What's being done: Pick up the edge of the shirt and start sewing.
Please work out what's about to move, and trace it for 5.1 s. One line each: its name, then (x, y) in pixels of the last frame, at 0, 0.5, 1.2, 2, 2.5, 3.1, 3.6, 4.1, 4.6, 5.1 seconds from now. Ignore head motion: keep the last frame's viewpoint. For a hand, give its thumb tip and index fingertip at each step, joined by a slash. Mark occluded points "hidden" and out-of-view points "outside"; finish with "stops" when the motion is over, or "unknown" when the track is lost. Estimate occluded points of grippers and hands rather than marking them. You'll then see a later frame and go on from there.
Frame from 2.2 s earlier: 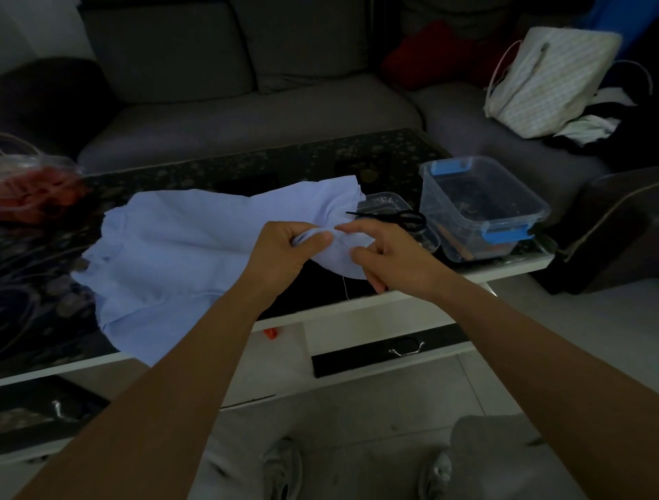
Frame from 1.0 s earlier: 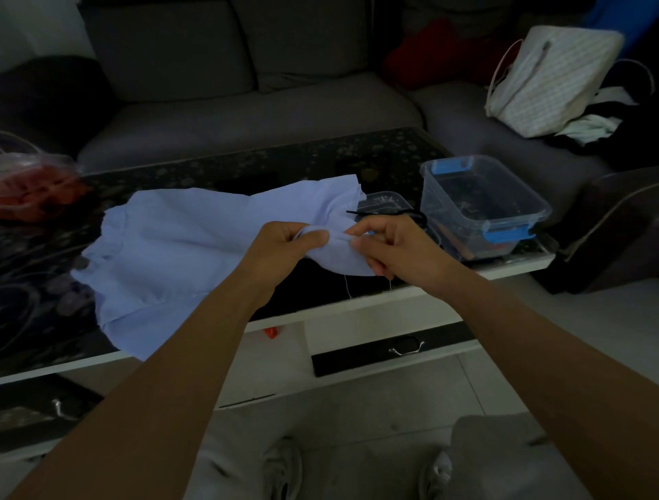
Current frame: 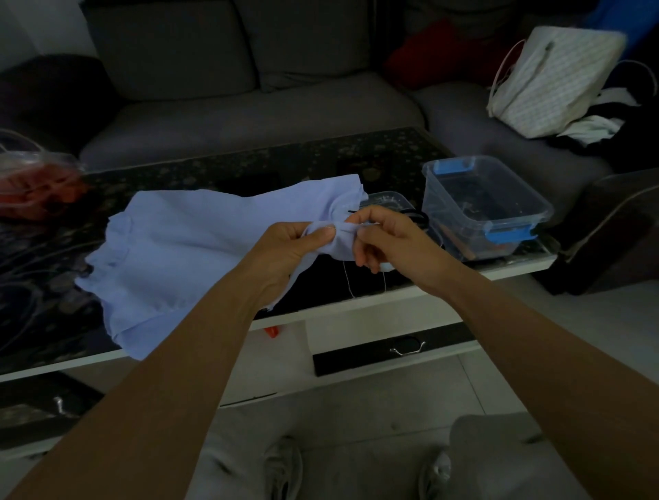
sewing needle with white thread: (345, 226) (342, 226) (321, 247) (344, 227) (329, 285) (356, 234) (358, 237) (350, 235) (357, 227) (370, 221)
left hand: (330, 231)/(343, 236) (336, 232)/(342, 242) (315, 233)/(318, 249) (324, 223)/(337, 228) (323, 223)/(334, 230) (325, 223)/(339, 228) (326, 224)/(338, 232) (329, 224)/(342, 227) (339, 231)/(341, 239) (329, 225)/(339, 233)
right hand: (359, 227)/(346, 232) (348, 231)/(345, 222) (323, 267)/(320, 268) (326, 232)/(342, 224) (324, 289)/(325, 291) (330, 237)/(347, 240) (338, 242)/(348, 247) (339, 243)/(340, 250) (349, 234)/(343, 236) (368, 230)/(358, 237)

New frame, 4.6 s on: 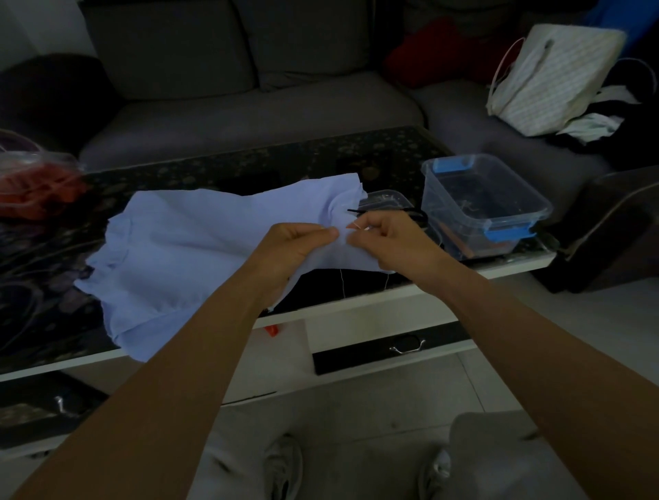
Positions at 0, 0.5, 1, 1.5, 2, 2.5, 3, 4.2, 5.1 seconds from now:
sewing needle with white thread: (356, 226) (369, 219) (367, 221) (370, 222) (373, 217) (374, 216) (365, 222) (362, 242) (361, 240)
left hand: (338, 230)/(340, 237) (328, 224)/(338, 231) (331, 230)/(343, 236) (346, 234)/(346, 233) (333, 227)/(338, 235) (326, 221)/(334, 237) (342, 220)/(341, 242) (332, 233)/(339, 239) (335, 233)/(343, 241)
right hand: (348, 232)/(342, 235) (366, 229)/(357, 236) (360, 238)/(355, 240) (362, 237)/(359, 245) (363, 234)/(371, 243) (367, 230)/(362, 235) (341, 224)/(357, 250) (364, 242)/(351, 242) (368, 243)/(354, 233)

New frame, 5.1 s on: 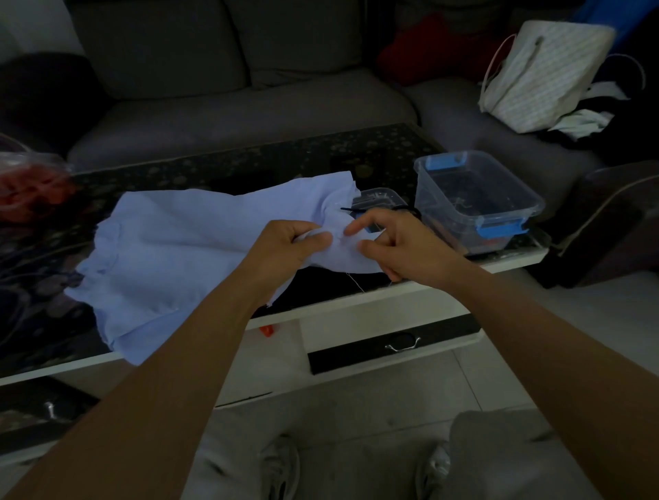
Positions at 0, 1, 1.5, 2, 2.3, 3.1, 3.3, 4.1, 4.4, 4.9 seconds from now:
sewing needle with white thread: (353, 238) (352, 236) (348, 230) (342, 227) (347, 221) (403, 288) (400, 289) (345, 242) (342, 236) (329, 227)
left hand: (327, 232)/(336, 240) (324, 232)/(330, 242) (324, 233)/(335, 241) (331, 233)/(339, 239) (333, 231)/(341, 235) (292, 205)/(292, 219) (291, 207)/(292, 225) (329, 230)/(333, 239) (326, 236)/(334, 241) (328, 234)/(333, 246)
right hand: (361, 241)/(347, 232) (357, 236)/(343, 239) (351, 234)/(343, 239) (338, 228)/(341, 238) (339, 222)/(342, 239) (392, 308)/(393, 312) (397, 308)/(394, 308) (349, 241)/(345, 239) (348, 235)/(345, 235) (333, 229)/(324, 224)

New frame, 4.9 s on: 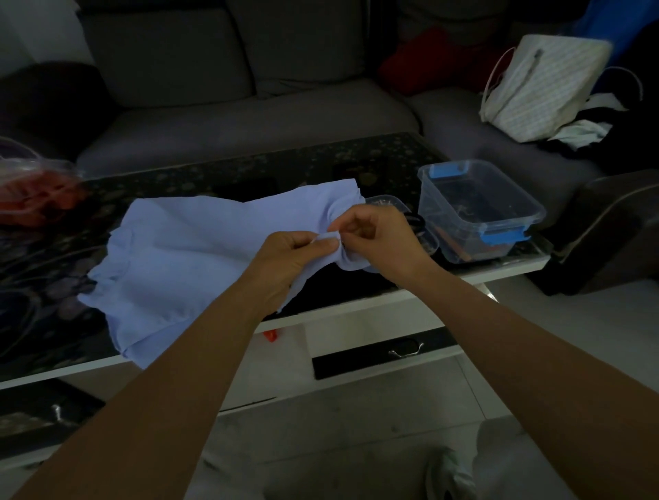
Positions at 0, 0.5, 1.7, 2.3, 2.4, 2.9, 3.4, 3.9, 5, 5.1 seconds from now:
sewing needle with white thread: (337, 233) (322, 220) (332, 295) (338, 240) (343, 241) (323, 289) (342, 250) (343, 257) (357, 236) (359, 234)
left hand: (336, 239)/(341, 251) (326, 232)/(332, 248) (307, 227)/(313, 232) (319, 232)/(329, 237) (320, 231)/(328, 236) (311, 229)/(319, 237) (310, 228)/(318, 231) (318, 230)/(325, 236) (308, 243)/(319, 243) (294, 246)/(306, 245)
right hand: (341, 235)/(332, 230) (342, 239)/(333, 227) (337, 312)/(333, 315) (322, 236)/(335, 229) (331, 232)/(334, 228) (316, 294)/(315, 296) (327, 246)/(337, 247) (331, 240)/(332, 241) (342, 237)/(354, 250) (345, 236)/(354, 249)

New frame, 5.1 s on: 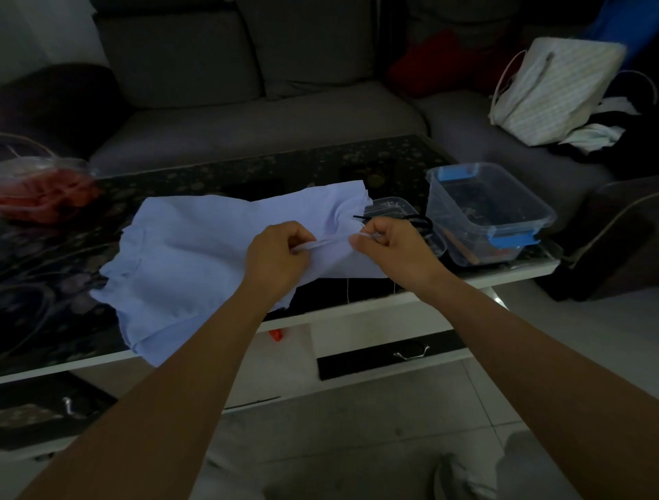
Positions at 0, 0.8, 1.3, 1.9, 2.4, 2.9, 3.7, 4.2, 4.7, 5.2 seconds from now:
sewing needle with white thread: (368, 235) (360, 235) (351, 239) (351, 244) (344, 244) (348, 249) (353, 243) (348, 236) (341, 236) (326, 230)
left hand: (302, 246)/(314, 245) (330, 233)/(329, 240) (326, 232)/(331, 239) (326, 232)/(328, 238) (329, 236)/(336, 242) (332, 238)/(324, 248) (325, 234)/(331, 244) (331, 233)/(339, 242) (334, 236)/(338, 249) (333, 230)/(341, 242)
right hand: (353, 237)/(362, 250) (348, 235)/(352, 249) (359, 240)/(345, 240) (363, 244)/(341, 238) (359, 257)/(340, 242) (359, 256)/(354, 256) (362, 245)/(345, 245) (354, 240)/(348, 243) (342, 239)/(342, 247) (347, 237)/(342, 239)

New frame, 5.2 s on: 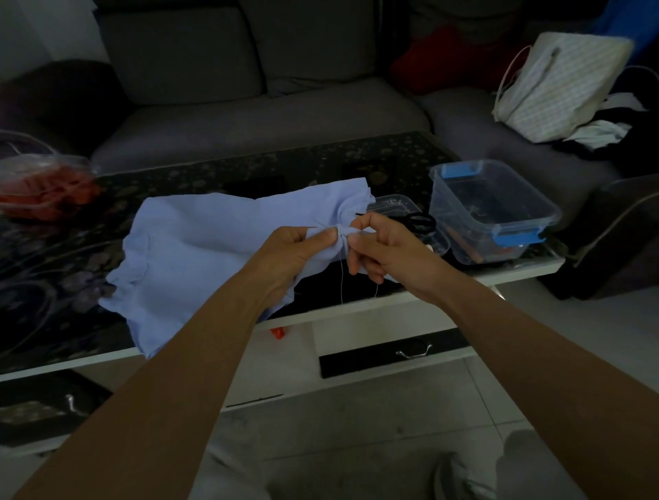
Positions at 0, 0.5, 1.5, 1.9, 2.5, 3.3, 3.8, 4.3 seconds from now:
sewing needle with white thread: (328, 228) (327, 224) (334, 287) (347, 233) (337, 311) (352, 244) (335, 286) (368, 228)
left hand: (336, 228)/(344, 240) (337, 224)/(334, 244) (317, 222)/(317, 233) (326, 226)/(334, 235) (324, 224)/(327, 234) (327, 226)/(334, 231) (324, 224)/(331, 233) (340, 224)/(331, 245)
right hand: (350, 235)/(345, 237) (344, 228)/(347, 217) (338, 299)/(335, 302) (334, 233)/(344, 232) (331, 318)/(332, 321) (341, 237)/(346, 239) (332, 282)/(335, 284) (352, 230)/(371, 247)

